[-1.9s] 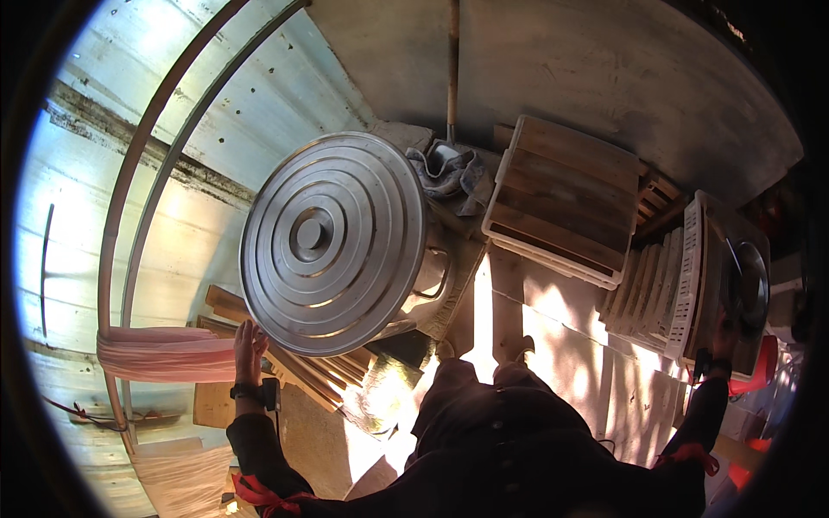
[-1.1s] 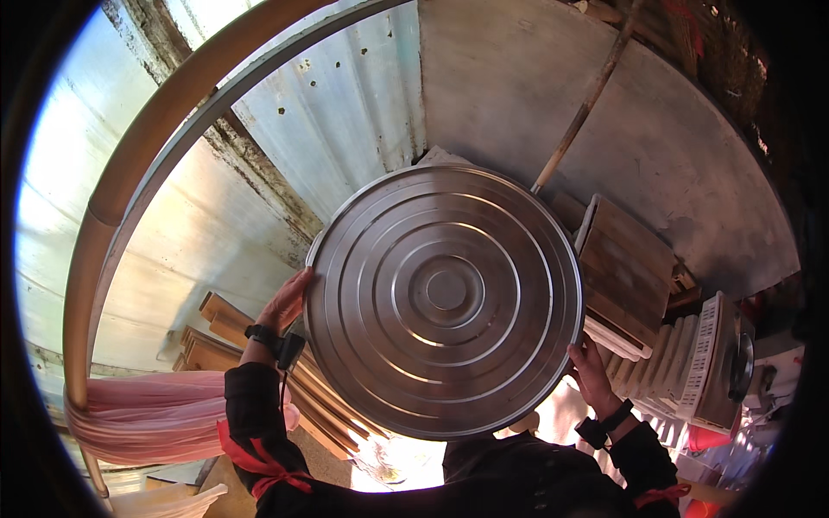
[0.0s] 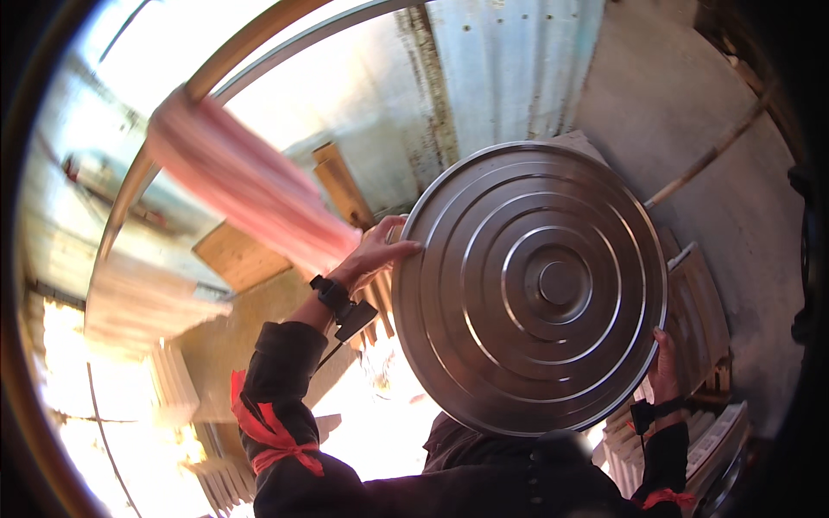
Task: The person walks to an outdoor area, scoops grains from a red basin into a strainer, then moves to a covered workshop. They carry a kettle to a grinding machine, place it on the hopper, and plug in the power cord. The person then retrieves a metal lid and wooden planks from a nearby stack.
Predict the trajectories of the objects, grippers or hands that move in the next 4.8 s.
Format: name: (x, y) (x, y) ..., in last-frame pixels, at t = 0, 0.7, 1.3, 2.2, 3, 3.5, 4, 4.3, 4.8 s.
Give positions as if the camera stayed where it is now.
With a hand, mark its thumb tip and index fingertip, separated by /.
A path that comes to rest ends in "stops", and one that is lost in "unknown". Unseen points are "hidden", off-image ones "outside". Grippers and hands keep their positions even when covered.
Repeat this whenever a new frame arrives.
large steel pot with ridged lid: (538, 287) (356, 487) outside outside stops
left hand: (418, 248)/(409, 226) outside/(282, 500) outside outside outside outside (344, 516)/(346, 512) (338, 467)/(340, 457) (339, 365)/(336, 356)
right hand: (666, 333)/(652, 327) (508, 418)/(511, 391) (243, 495)/(252, 485) outside/(289, 516) outside/(292, 507) (415, 515)/(432, 515) (471, 479)/(483, 475) (462, 433)/(464, 424) (392, 363)/(397, 350)

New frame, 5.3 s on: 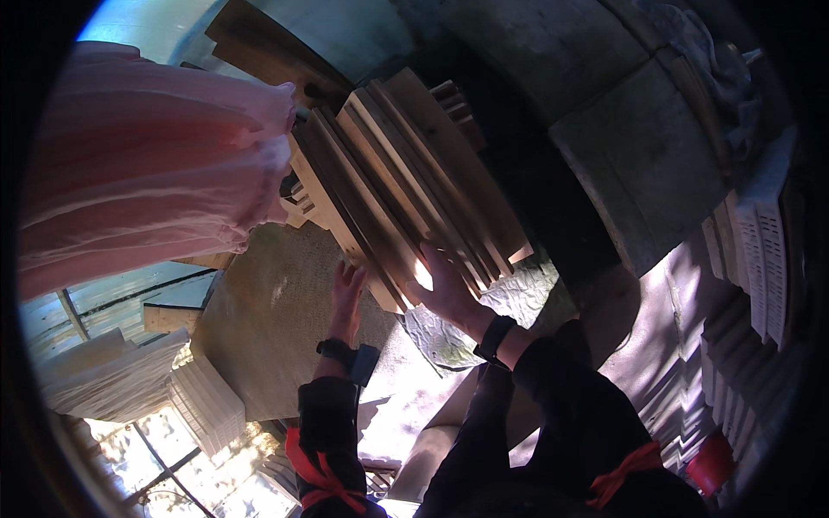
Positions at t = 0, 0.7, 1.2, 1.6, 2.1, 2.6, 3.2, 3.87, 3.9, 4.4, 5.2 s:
bundle of wooden planks: (359, 214) (349, 213) (361, 225) (375, 286) (456, 287) (632, 163) (677, 139) (672, 151) (669, 150) outside outside
left hand: (363, 270)/(343, 263) (367, 264)/(357, 254) (361, 278)/(367, 265) (389, 339)/(363, 313) (460, 346)/(437, 282) (667, 214)/(645, 164) (716, 192)/(667, 130) (689, 138)/(661, 110) (690, 141)/(663, 111) (651, 27)/(608, 7) (620, 313)/(568, 305)
right hand: (410, 286)/(423, 247) (398, 277)/(409, 245) (374, 293)/(396, 251) (399, 353)/(415, 301) (516, 424)/(530, 328) (698, 201)/(666, 117) (695, 189)/(688, 99) (691, 170)/(694, 91) (689, 168)/(691, 91) (664, 20)/outside outside

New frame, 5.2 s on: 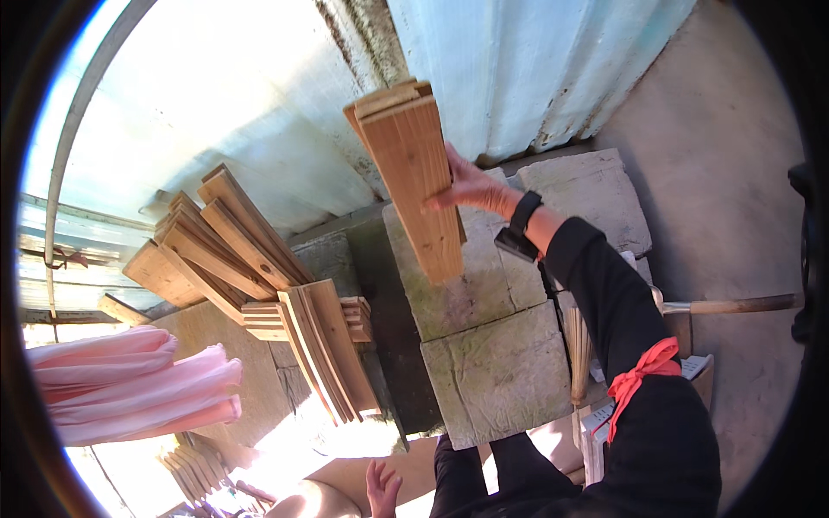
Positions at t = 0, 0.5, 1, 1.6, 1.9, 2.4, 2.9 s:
bamboo whisk brush: (578, 352) (578, 352) (578, 352) (578, 352) (578, 352) (566, 334) (589, 315)
left hand: (397, 475)/(374, 457) (389, 517)/(377, 509) (401, 515)/(396, 504) (379, 500)/(377, 489) (370, 469)/(360, 451) (427, 455)/(426, 442) (445, 454)/(445, 444)
right hand: (430, 208)/(420, 151) (408, 163)/(410, 130) (413, 164)/(420, 126) (435, 231)/(466, 185) (542, 366)/(567, 339) (558, 374)/(578, 362) (602, 351)/(614, 333)

